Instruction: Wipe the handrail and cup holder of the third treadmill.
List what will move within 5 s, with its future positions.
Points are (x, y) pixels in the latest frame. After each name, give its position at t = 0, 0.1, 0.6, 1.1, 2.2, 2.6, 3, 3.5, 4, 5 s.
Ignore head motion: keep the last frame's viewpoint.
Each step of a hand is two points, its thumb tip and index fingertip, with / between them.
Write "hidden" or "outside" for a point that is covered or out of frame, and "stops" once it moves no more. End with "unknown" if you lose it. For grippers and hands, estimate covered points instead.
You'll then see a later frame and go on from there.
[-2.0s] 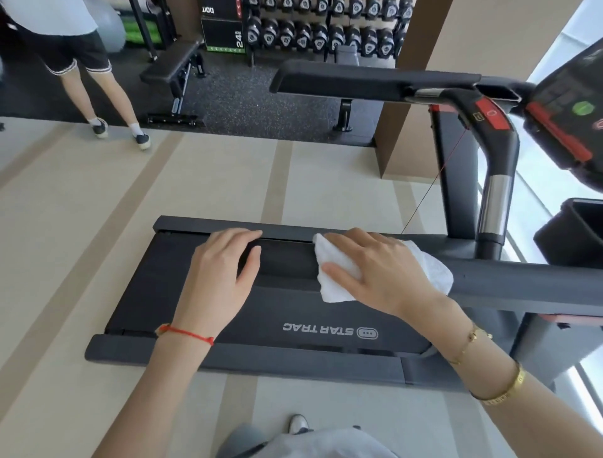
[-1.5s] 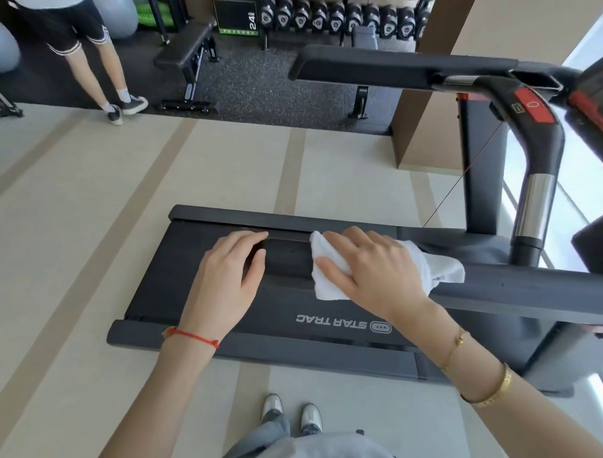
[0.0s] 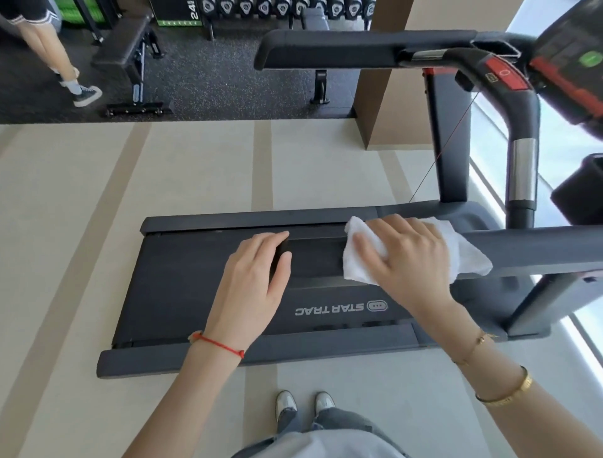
white cleaning cloth: (410, 248) (386, 251) (492, 253) (524, 247) (533, 246) (504, 241) (425, 243) (348, 250) (332, 250) (378, 250)
left hand: (285, 255)/(286, 235) (292, 252)/(295, 236) (359, 243)/(358, 238) (423, 231)/(417, 242) (422, 228)/(410, 237) (405, 231)/(395, 237) (314, 235)/(318, 239) (265, 253)/(271, 239) (261, 257)/(271, 244) (271, 255)/(273, 240)
right hand: (367, 226)/(377, 242) (346, 221)/(358, 248) (449, 239)/(449, 225) (485, 240)/(472, 230) (491, 260)/(476, 227) (464, 246)/(445, 229) (380, 254)/(371, 231) (295, 257)/(299, 231) (278, 242)/(297, 244) (331, 227)/(347, 247)

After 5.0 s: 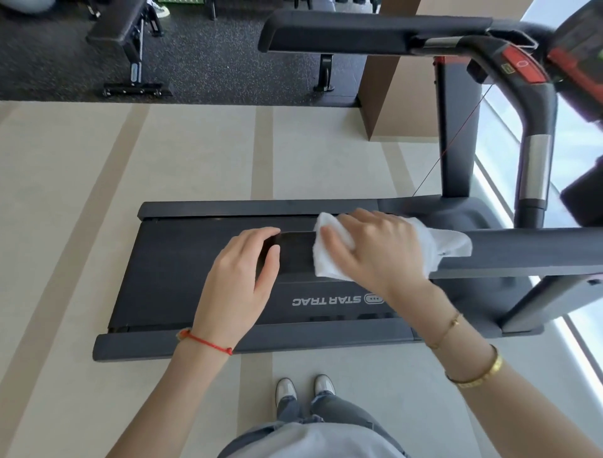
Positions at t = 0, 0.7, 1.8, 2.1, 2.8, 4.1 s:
white cleaning cloth: (384, 246) (513, 249) outside outside outside outside
left hand: (273, 247)/(275, 231) (406, 235)/(404, 236) (576, 226)/(557, 236) (578, 225)/(556, 237) (585, 227)/(576, 233) outside
right hand: (336, 221)/(352, 242) (466, 233)/(469, 229) outside outside/(595, 230) outside outside

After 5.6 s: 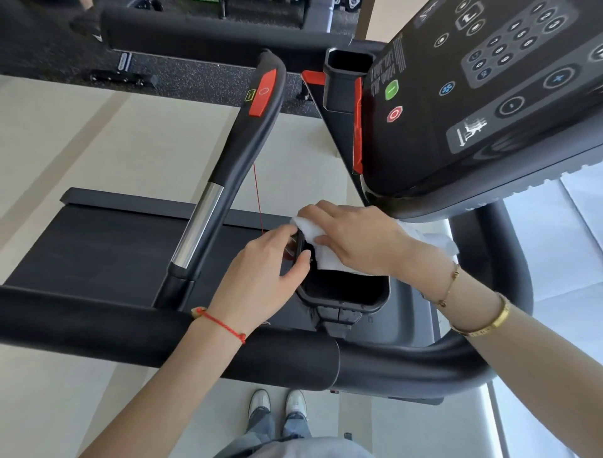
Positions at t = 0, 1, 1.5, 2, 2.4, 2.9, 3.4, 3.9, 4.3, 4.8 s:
white cleaning cloth: (356, 246) (375, 278) (370, 275) (361, 257) (352, 251) (367, 270) (373, 277) (378, 280) (379, 276) (355, 289)
left hand: (308, 251)/(303, 231) (309, 252)/(308, 234) (308, 253)/(307, 234) (307, 252)/(305, 233) (309, 251)/(304, 229) (308, 251)/(308, 232) (308, 252)/(307, 234) (309, 250)/(304, 230) (308, 250)/(305, 231) (288, 239)/(301, 237)
right hand: (313, 236)/(301, 212) (361, 264)/(373, 211) (356, 270)/(363, 215) (346, 248)/(331, 203) (330, 240)/(314, 200) (352, 251)/(353, 209) (364, 262)/(390, 223) (366, 266)/(380, 250) (367, 256)/(376, 233) (310, 307)/(314, 283)

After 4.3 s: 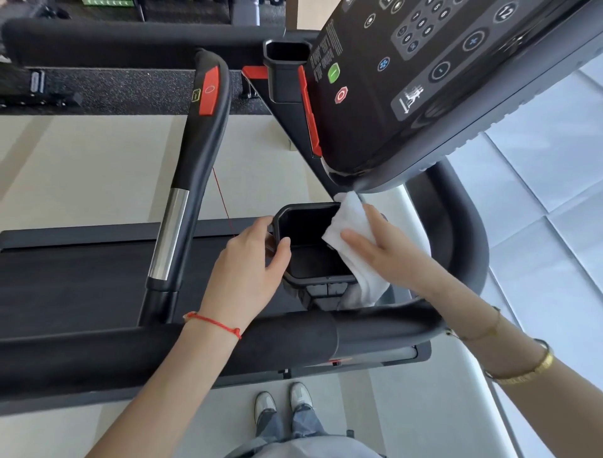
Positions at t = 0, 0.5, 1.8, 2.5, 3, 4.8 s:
white cleaning cloth: (356, 247) (338, 263) (344, 250) (349, 254) (336, 243) (347, 256)
left hand: (287, 237)/(279, 220) (266, 229)/(277, 226) (278, 238)/(278, 223) stops
right hand: (342, 231)/(346, 209) (301, 288)/(298, 267) (327, 236)/(352, 192) (338, 245)/(356, 230) (326, 236)/(317, 192) (335, 241)/(347, 236)

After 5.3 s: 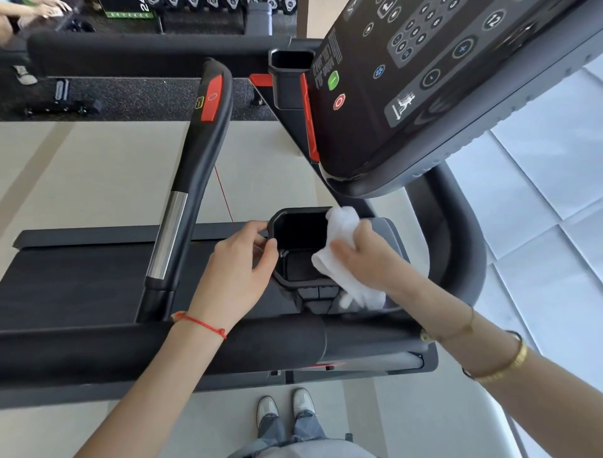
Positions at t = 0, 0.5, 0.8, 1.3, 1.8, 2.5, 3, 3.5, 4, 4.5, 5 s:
white cleaning cloth: (346, 258) (345, 263) (345, 256) (336, 279) (325, 282) (315, 278) (320, 326) (310, 325) (165, 335) outside outside
left hand: (272, 240)/(273, 226) (273, 239)/(272, 224) (273, 239)/(272, 223) (266, 236)/(271, 223) (249, 266)/(256, 248) (217, 306)/(229, 289) (210, 321)/(222, 304) (159, 345)/(168, 326) (10, 349)/(36, 329) outside outside
right hand: (336, 235)/(351, 234) (349, 231)/(357, 252) (337, 237)/(347, 234) (305, 296)/(302, 269) (278, 287)/(304, 281) (264, 263)/(291, 279) (295, 351)/(276, 303) (238, 366)/(265, 309) (70, 377)/(122, 314) outside outside

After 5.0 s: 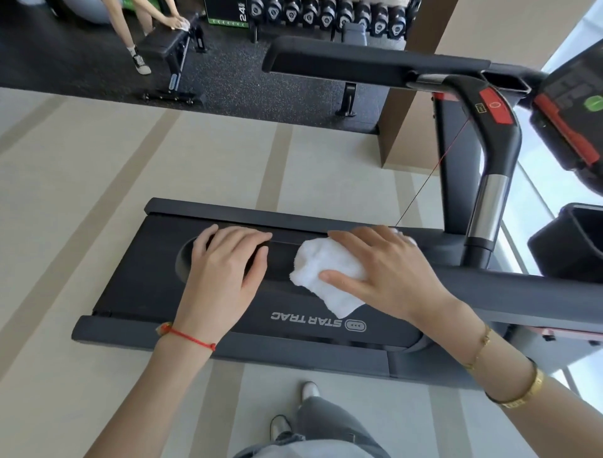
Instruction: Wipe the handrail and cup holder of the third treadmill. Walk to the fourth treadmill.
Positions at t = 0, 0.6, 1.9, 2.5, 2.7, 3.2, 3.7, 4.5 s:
white cleaning cloth: (339, 269) (263, 266) outside outside outside outside outside (1, 5)
left hand: (259, 249)/(266, 241) (219, 244)/(223, 233) outside outside outside outside outside outside
right hand: (323, 270)/(333, 235) (252, 277)/(253, 232) outside outside outside outside outside outside/(16, 2)

